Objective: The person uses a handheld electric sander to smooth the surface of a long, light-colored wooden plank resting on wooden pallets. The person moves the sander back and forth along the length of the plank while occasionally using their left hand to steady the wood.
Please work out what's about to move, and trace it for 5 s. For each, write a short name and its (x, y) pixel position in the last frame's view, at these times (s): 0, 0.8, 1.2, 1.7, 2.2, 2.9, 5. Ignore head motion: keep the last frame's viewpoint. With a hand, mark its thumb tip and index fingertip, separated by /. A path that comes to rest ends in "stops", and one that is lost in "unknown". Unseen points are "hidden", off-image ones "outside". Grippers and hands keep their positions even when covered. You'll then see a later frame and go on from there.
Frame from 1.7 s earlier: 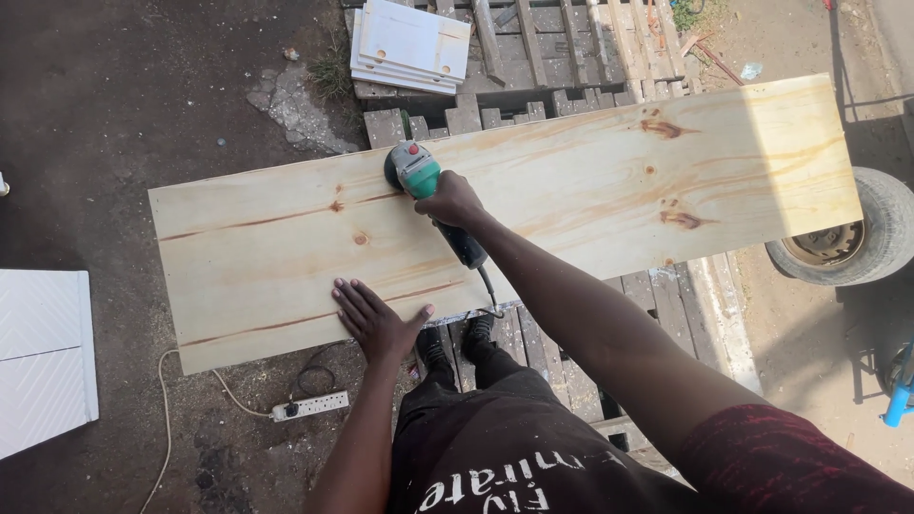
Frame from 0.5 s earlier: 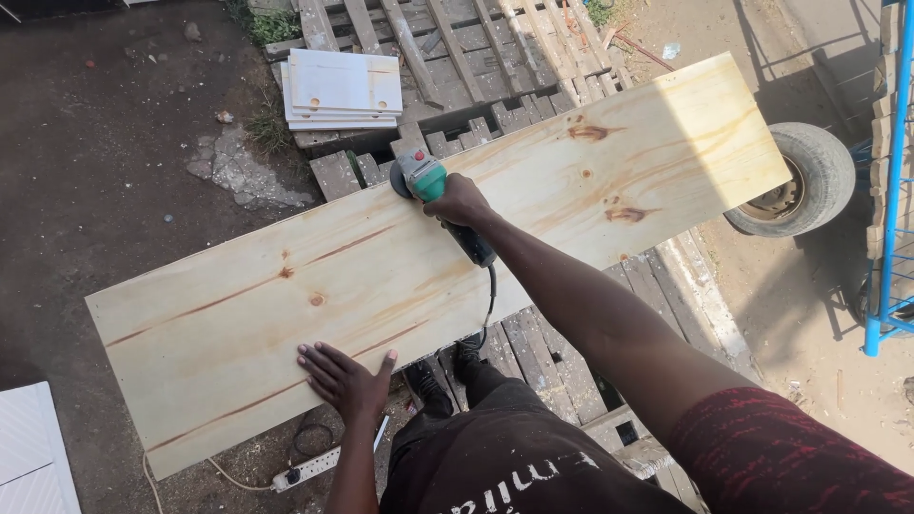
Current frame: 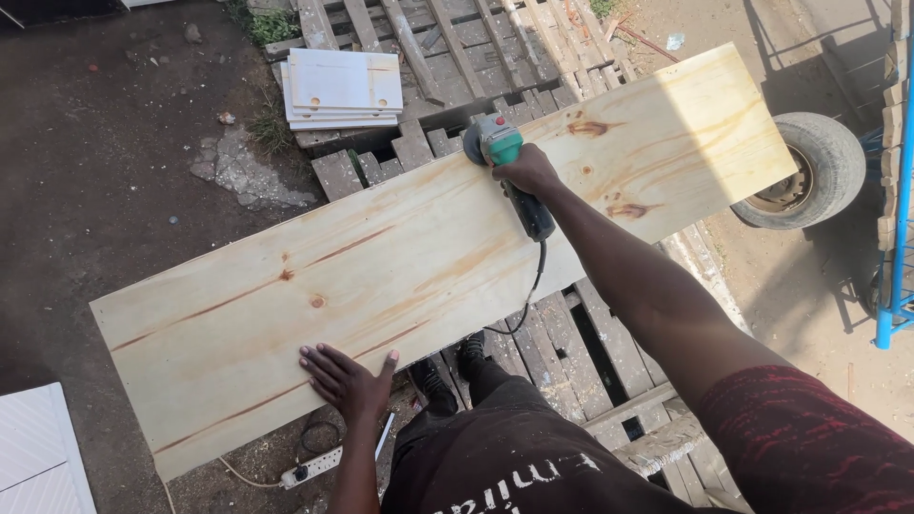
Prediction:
green and black electric sander: (508, 157) (424, 195) (324, 273) (455, 196) (602, 168) (534, 203) (746, 202)
left hand: (393, 352)/(314, 347) (393, 356)/(313, 352) (394, 353)/(315, 350) (387, 351)/(309, 346) (397, 338)/(324, 323) (389, 373)/(319, 356) (465, 399)/(441, 422)
right hand: (498, 177)/(504, 177) (418, 218)/(429, 214) (320, 301)/(340, 281) (446, 216)/(460, 211) (587, 180)/(597, 179) (521, 221)/(534, 218) (726, 214)/(726, 212)

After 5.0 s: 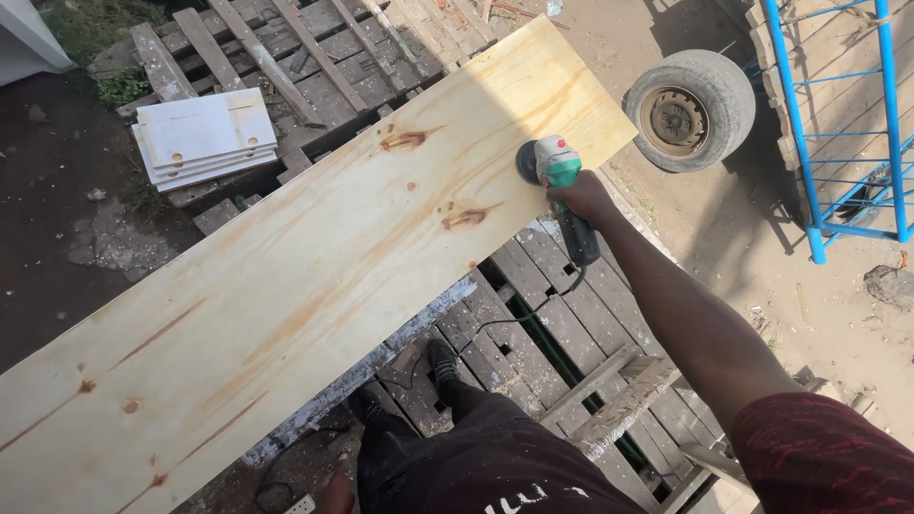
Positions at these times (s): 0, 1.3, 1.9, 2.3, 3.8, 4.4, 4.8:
green and black electric sander: (566, 181) (283, 420) (393, 344) (484, 272) (481, 292) (303, 417) (385, 379)
left hand: (347, 452)/(332, 481) outside outside (341, 473)/(339, 490) (341, 466)/(344, 482) outside (339, 513)/outside
right hand: (548, 199)/(551, 196) (290, 445)/(297, 426) (392, 370)/(396, 356) (478, 294)/(484, 289) (473, 316)/(478, 312) (314, 444)/(317, 418) (386, 407)/(382, 385)

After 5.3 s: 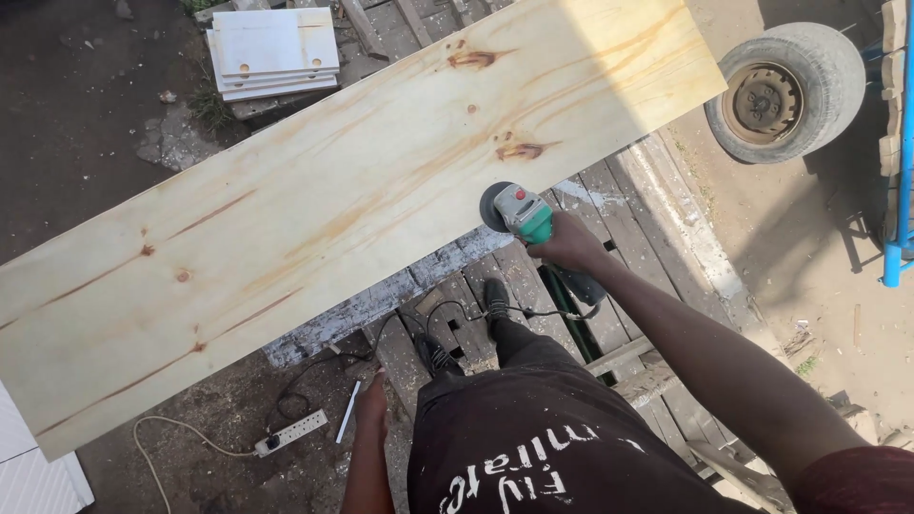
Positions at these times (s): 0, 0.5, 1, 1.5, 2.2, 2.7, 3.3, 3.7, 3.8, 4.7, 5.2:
green and black electric sander: (540, 231) (626, 190) (693, 126) (671, 95) (499, 183) (593, 153) (585, 155) (573, 159) (564, 165) (537, 134) (529, 85)
left hand: (382, 370)/(371, 393) (419, 336)/(401, 356) (427, 327)/(408, 346) (460, 309)/(455, 327) (362, 264)/(304, 255) (358, 257)/(292, 250) (361, 249)/(289, 251) (371, 232)/(311, 219) (373, 227)/(313, 215) (371, 223)/(311, 212) (369, 220)/(311, 209)
right hand: (529, 255)/(535, 246) (611, 211)/(615, 201) (679, 147)/(676, 139) (654, 119)/(655, 111) (490, 201)/(497, 191) (567, 172)/(575, 170) (565, 176)/(568, 171) (554, 180)/(561, 177) (547, 181)/(553, 177) (525, 152)/(533, 148) (518, 105)/(524, 102)

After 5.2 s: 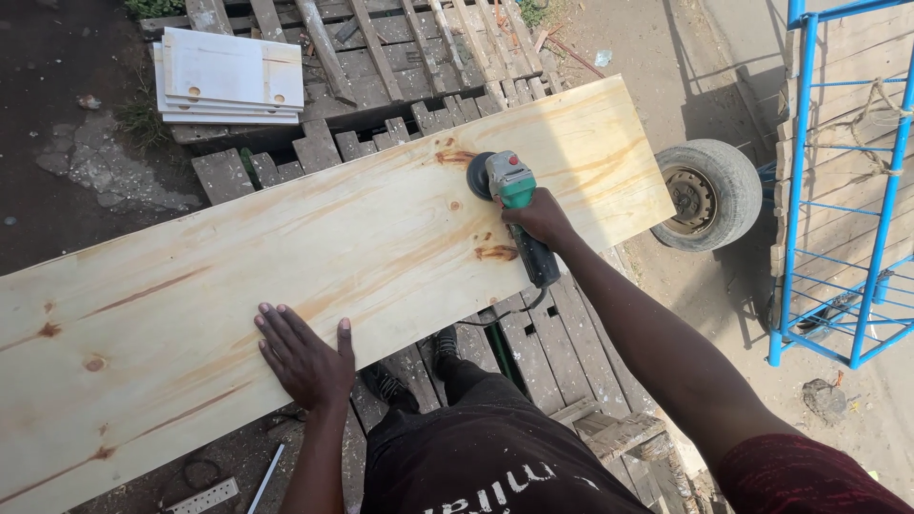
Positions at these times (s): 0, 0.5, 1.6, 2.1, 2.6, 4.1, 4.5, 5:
green and black electric sander: (518, 198) (498, 180) (448, 188) (424, 220) (328, 258) (453, 162) (505, 146) (565, 143)
left hand: (344, 321)/(280, 306) (344, 321)/(279, 306) (344, 322)/(280, 308) (346, 327)/(281, 313) (376, 347)/(340, 333) (338, 360)/(261, 361) stops
right hand: (507, 216)/(511, 211) (487, 194)/(490, 191) (441, 206)/(443, 201) (421, 243)/(424, 236) (330, 284)/(341, 267) (447, 186)/(458, 180) (493, 167)/(502, 161) (546, 160)/(551, 155)

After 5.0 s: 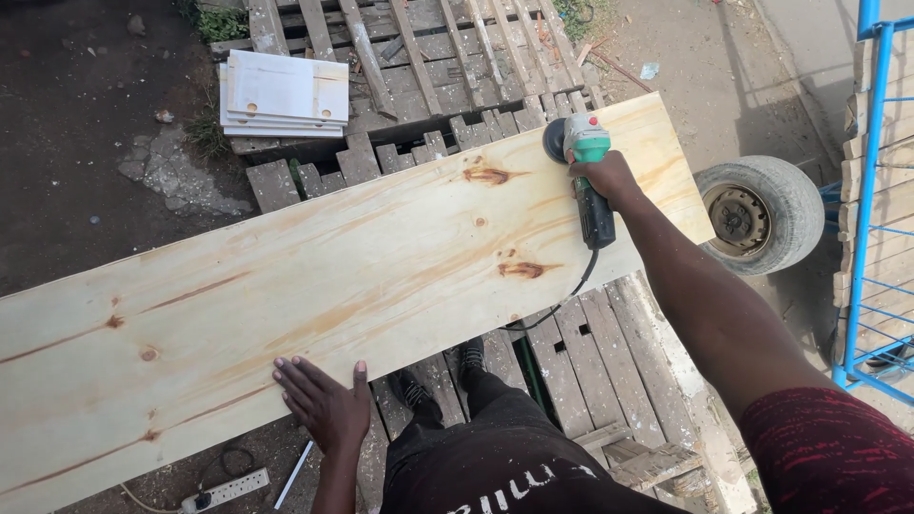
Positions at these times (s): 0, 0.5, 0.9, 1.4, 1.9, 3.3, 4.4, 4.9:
green and black electric sander: (591, 160) (523, 191) (424, 201) (285, 253) (382, 196) (628, 275) (445, 354) (608, 311)
left hand: (359, 364)/(290, 359) (358, 364)/(289, 360) (357, 368)/(290, 362) (338, 373)/(289, 363) (344, 371)/(292, 360) (362, 377)/(294, 365) (330, 474)/(267, 472) (361, 465)/(325, 464)
right hand: (571, 176)/(576, 171) (510, 209)/(516, 201) (414, 223)/(423, 216) (289, 277)/(301, 265) (372, 226)/(390, 204) (606, 285)/(610, 277) (441, 380)/(445, 359) (585, 324)/(594, 316)

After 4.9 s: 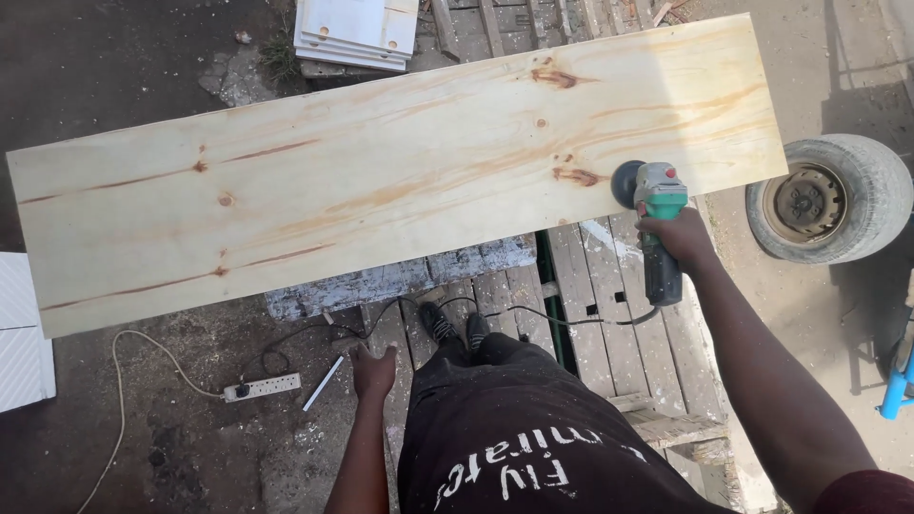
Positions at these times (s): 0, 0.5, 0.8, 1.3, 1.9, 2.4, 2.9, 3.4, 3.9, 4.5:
green and black electric sander: (663, 214) (626, 216) (504, 229) (467, 247) (638, 220) (437, 205) (393, 244) (596, 225) (445, 258) (345, 275)
left hand: (395, 347)/(361, 344) (416, 378)/(398, 381) (411, 395)/(407, 408) (355, 331)/(327, 314) (331, 260)/(270, 250) (279, 273)/(220, 270) (183, 285)/(125, 289) (177, 283)/(109, 291) (191, 283)/(112, 284) (174, 303)/(152, 287)
right hand: (636, 225)/(645, 222) (608, 235)/(613, 230) (495, 254)/(507, 245) (461, 271)/(476, 257) (596, 233)/(621, 234) (418, 229)/(433, 221) (385, 272)/(400, 259) (565, 238)/(580, 232) (431, 278)/(436, 272) (351, 302)/(358, 282)

